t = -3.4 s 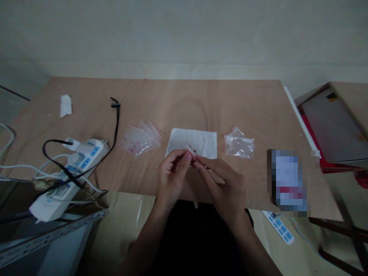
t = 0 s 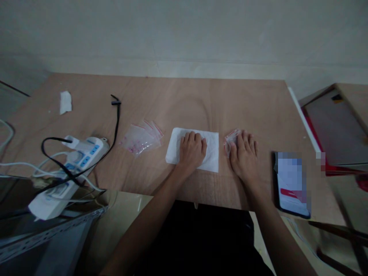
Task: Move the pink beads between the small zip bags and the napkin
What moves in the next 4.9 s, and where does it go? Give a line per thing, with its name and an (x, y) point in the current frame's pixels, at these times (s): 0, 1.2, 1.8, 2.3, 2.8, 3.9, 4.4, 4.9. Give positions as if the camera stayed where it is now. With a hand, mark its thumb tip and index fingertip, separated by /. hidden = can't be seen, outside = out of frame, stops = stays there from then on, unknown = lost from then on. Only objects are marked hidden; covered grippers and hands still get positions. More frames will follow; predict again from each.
small clear zip bag: (136, 139) (130, 137) (195, 170) (196, 164) (204, 180) hidden (259, 134) (245, 143)
left hand: (205, 139)/(201, 142) (128, 135)/(134, 136) (185, 162)/(187, 172) (194, 170)/(196, 179) (195, 170)/(190, 189) unknown
right hand: (233, 145)/(239, 132) (204, 157)/(201, 152) (196, 167)/(186, 161) (199, 172)/(191, 177) (201, 210)/(201, 153) unknown

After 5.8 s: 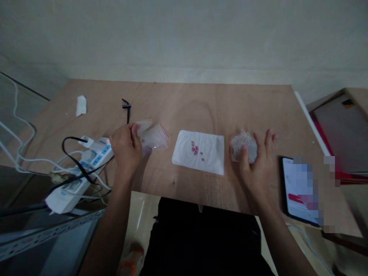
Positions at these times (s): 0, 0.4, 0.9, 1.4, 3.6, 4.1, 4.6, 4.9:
small clear zip bag: (245, 147) (253, 152) (253, 152) (253, 152) (253, 152) (253, 152) hidden hidden
small clear zip bag: (144, 133) (176, 163) (197, 167) (202, 170) hidden (263, 138) (241, 143) (243, 142)
left hand: (138, 129)/(141, 129) (171, 156)/(171, 157) (194, 164)/(196, 172) (194, 174)/(194, 183) unknown
right hand: (242, 147)/(250, 131) (188, 168)/(182, 167) (201, 177)/(190, 164) (211, 171)/(206, 176) unknown

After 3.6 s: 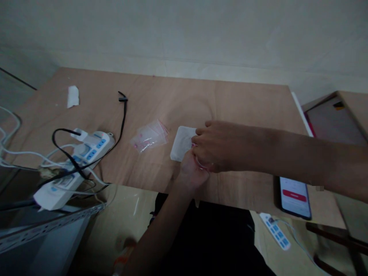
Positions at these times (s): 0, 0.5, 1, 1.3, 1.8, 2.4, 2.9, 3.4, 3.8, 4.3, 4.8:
small clear zip bag: hidden (264, 135) (241, 140) (243, 140) (243, 142) (259, 147) stops
small clear zip bag: (147, 136) (147, 136) (147, 136) (150, 134) (155, 134) (169, 138) (204, 153) (219, 158) (227, 144) (210, 157) (215, 141)

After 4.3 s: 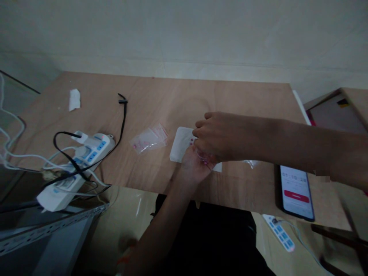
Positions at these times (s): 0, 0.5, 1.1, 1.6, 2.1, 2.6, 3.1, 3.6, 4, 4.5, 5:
small clear zip bag: (207, 158) (211, 142) (243, 141) (242, 142) (244, 143) (257, 147) stops
small clear zip bag: (145, 140) (145, 140) (145, 140) (145, 140) (151, 138) (173, 145) (205, 152) (210, 157) (217, 151) (204, 155) (246, 122)
left hand: (203, 138)/(207, 143) (203, 138)/(206, 138) (205, 135)/(204, 141) (174, 125)/(171, 133) (154, 131)/(152, 137) (172, 145)/(170, 156) (190, 158)/(190, 166) (196, 157)/(194, 169) (191, 144)/(191, 157) (202, 143)/(203, 142) (197, 131)/(197, 146)
right hand: (201, 150)/(207, 154) (208, 147)/(209, 141) (236, 146)/(249, 134) (241, 145)/(259, 134) (244, 144)/(257, 134) (194, 149)/(186, 148) (215, 153)/(211, 157) (204, 182)/(206, 141) (212, 160)/(209, 141) (210, 152)/(206, 154) (231, 137)/(229, 111)

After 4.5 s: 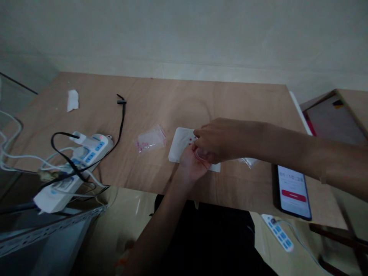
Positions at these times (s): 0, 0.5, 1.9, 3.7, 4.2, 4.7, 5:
small clear zip bag: (202, 155) (244, 122) (241, 143) hidden hidden (253, 156) (253, 156)
small clear zip bag: (150, 139) (150, 139) (152, 136) (210, 151) (205, 148) (200, 143) (280, 131)
left hand: (201, 143)/(201, 142) (195, 131)/(196, 146) (160, 129)/(159, 135) (187, 138)/(199, 140) unknown
right hand: (208, 152)/(205, 154) (229, 136)/(227, 111) (240, 148)/(255, 134) (199, 162)/(193, 148) unknown

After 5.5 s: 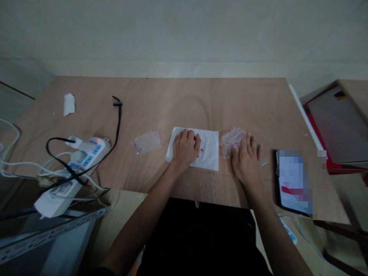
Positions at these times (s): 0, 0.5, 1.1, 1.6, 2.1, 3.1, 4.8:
small clear zip bag: (241, 145) (244, 147) (250, 157) stops
small clear zip bag: (146, 142) (153, 139) (149, 146) (159, 150) (166, 151) (187, 160) (195, 146)
left hand: (197, 135)/(196, 140) (158, 132)/(154, 140) (146, 141)/(144, 151) (168, 152)/(166, 149) (172, 155)/(173, 153) (177, 167)/(172, 179) unknown
right hand: (235, 147)/(243, 134) (241, 146)/(261, 133) (183, 148)/(174, 146) (170, 159)/(163, 143) (177, 162)/(167, 139) (198, 157)/(194, 158) (195, 152)/(199, 142)

